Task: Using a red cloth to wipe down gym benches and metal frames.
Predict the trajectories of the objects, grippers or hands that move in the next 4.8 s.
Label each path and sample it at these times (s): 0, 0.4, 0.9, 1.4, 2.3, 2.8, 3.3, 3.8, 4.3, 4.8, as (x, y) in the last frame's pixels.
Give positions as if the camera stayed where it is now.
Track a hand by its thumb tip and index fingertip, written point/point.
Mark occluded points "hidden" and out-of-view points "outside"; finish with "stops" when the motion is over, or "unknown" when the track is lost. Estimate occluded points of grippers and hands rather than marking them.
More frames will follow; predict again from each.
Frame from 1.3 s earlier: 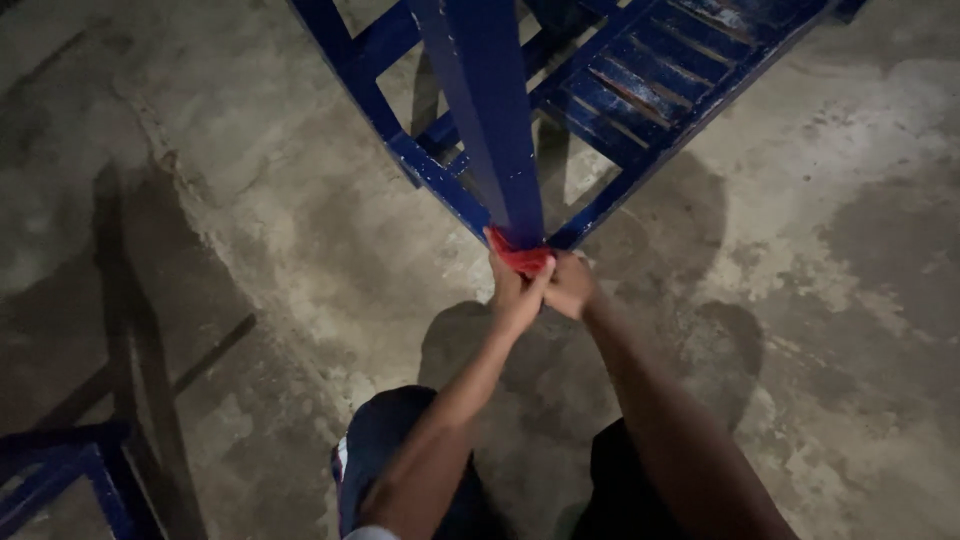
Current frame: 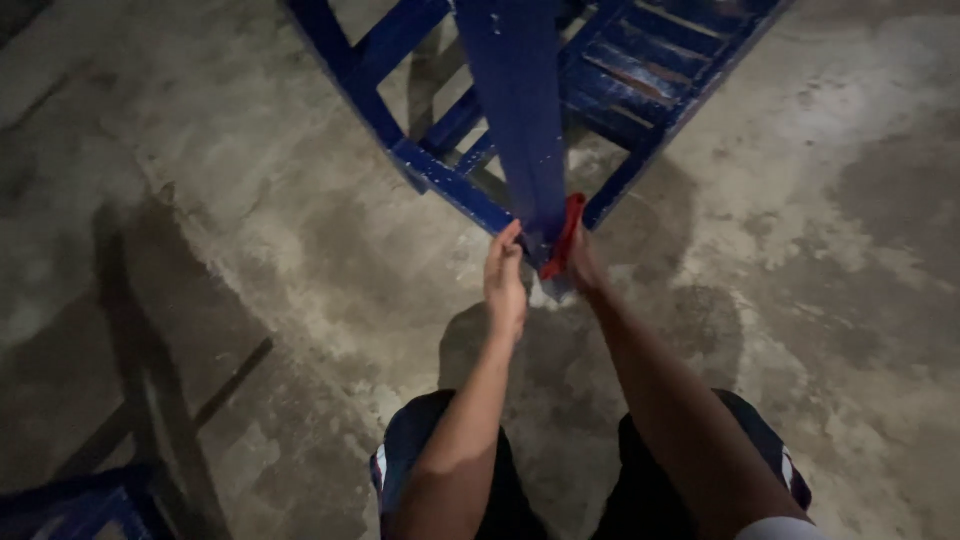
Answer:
red cloth: (566, 237) (554, 257) (534, 273) (503, 228) (503, 217) (504, 211) (425, 141) (470, 197) (546, 289) (716, 479)
left hand: (513, 242)/(514, 223) (525, 249)/(514, 240) (509, 243)/(517, 245) (495, 226)/(487, 222) (503, 237)/(516, 214) (497, 224)/(500, 201) (418, 163)/(418, 139) (504, 245)/(504, 227) (525, 268)/(552, 267) (684, 421)/(687, 420)
right hand: (577, 210)/(552, 220) (562, 253)/(577, 235) (560, 271)/(559, 252) (534, 230)/(537, 233) (480, 251)/(469, 249) (479, 241)/(470, 238) (484, 250)/(476, 247) (483, 267)/(475, 255) (573, 287)/(572, 264) outside/(777, 419)

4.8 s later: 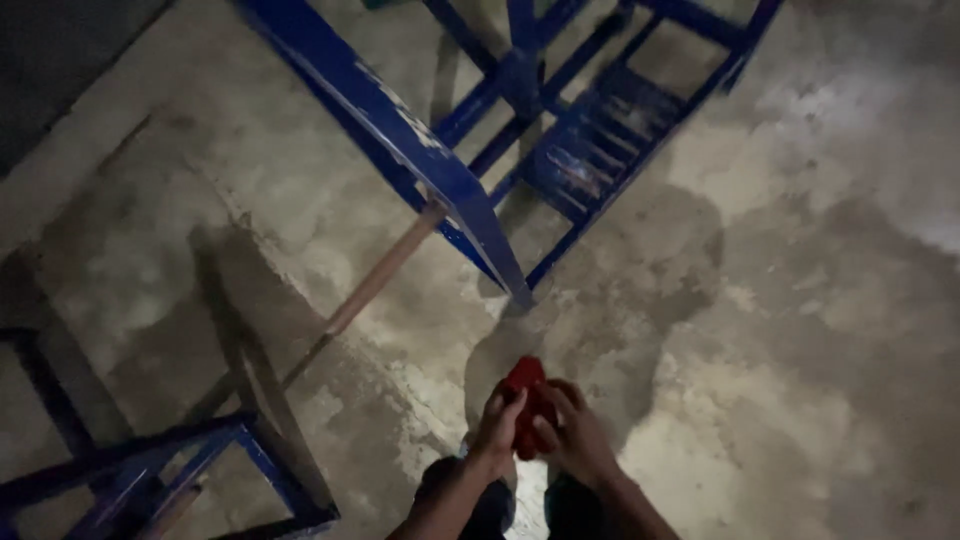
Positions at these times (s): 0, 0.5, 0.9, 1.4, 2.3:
red cloth: (526, 402) (433, 421) (244, 387) (184, 250) outside
left hand: (522, 385)/(533, 386) (401, 412)/(428, 387) (236, 356)/(275, 335) (147, 234)/(193, 230) (30, 11)/outside
right hand: (537, 417)/(541, 385) (447, 433)/(456, 394) (197, 445)/(230, 385) (164, 293)/(214, 224) outside

